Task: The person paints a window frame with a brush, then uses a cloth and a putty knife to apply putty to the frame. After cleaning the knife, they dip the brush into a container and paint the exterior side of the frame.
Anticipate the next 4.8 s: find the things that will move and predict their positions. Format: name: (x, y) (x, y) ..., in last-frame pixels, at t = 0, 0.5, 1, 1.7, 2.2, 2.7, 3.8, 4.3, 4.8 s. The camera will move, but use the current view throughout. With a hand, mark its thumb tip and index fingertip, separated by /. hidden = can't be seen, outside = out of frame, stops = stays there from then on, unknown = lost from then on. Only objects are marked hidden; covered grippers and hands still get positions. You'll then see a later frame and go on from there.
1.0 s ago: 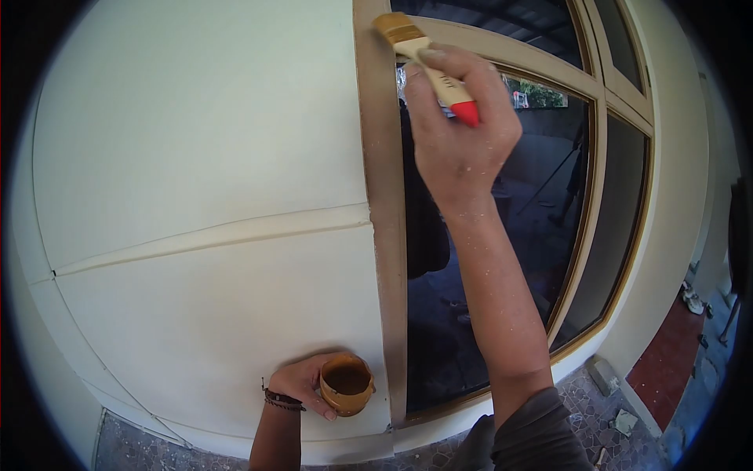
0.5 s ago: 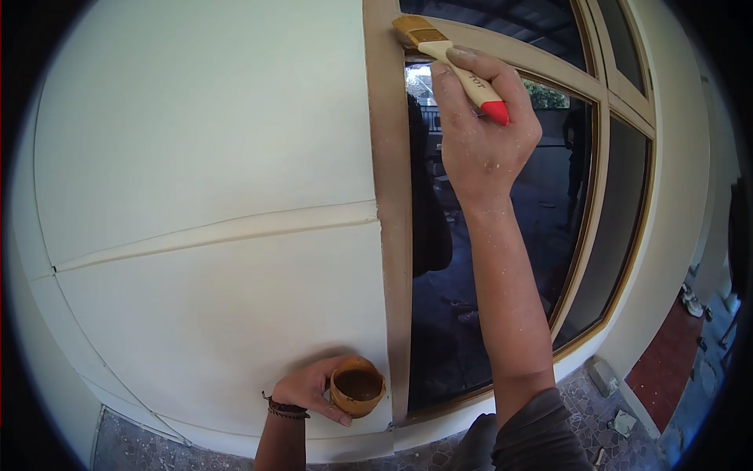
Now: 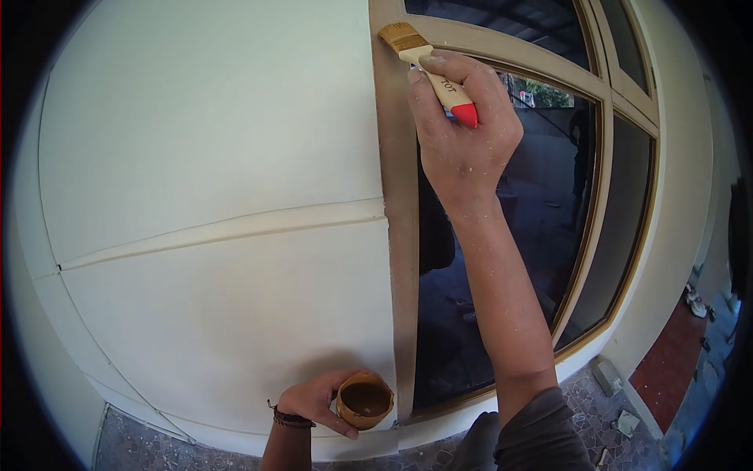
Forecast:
red-tipped wooden paintbrush: (429, 71) (418, 77) (415, 84) (416, 81) (415, 89) (419, 73) (412, 108) (412, 118) (413, 130)
small cup of ochre paint: (365, 400) (364, 406) (364, 409) (367, 409) (367, 411) (366, 414) hidden (364, 424) (365, 427)
left hand: (356, 437)/(380, 390) (355, 442)/(379, 397) (355, 444)/(379, 399) (358, 445)/(381, 401) (358, 447)/(382, 403) (358, 450)/(382, 407) unknown
right hand: (423, 76)/(433, 66) (411, 82)/(423, 73) (413, 93)/(420, 81) (413, 91)/(418, 79) (413, 100)/(416, 88) (418, 83)/(421, 74) (412, 119)/(411, 109) (410, 133)/(409, 119) (409, 145)/(410, 136)

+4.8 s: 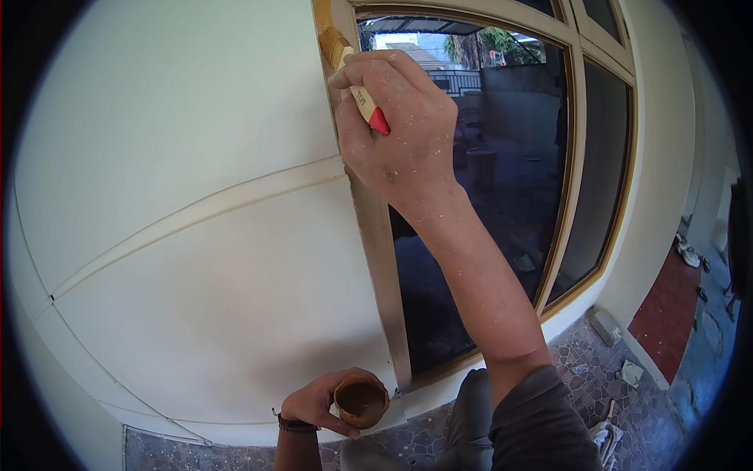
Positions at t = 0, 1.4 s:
red-tipped wooden paintbrush: (355, 78) (361, 98)
small cup of ochre paint: (360, 399) (307, 341)
left hand: (358, 437)/(375, 388) (328, 387)/(319, 313)
right hand: (355, 95)/(352, 84) (363, 114)/(357, 102)

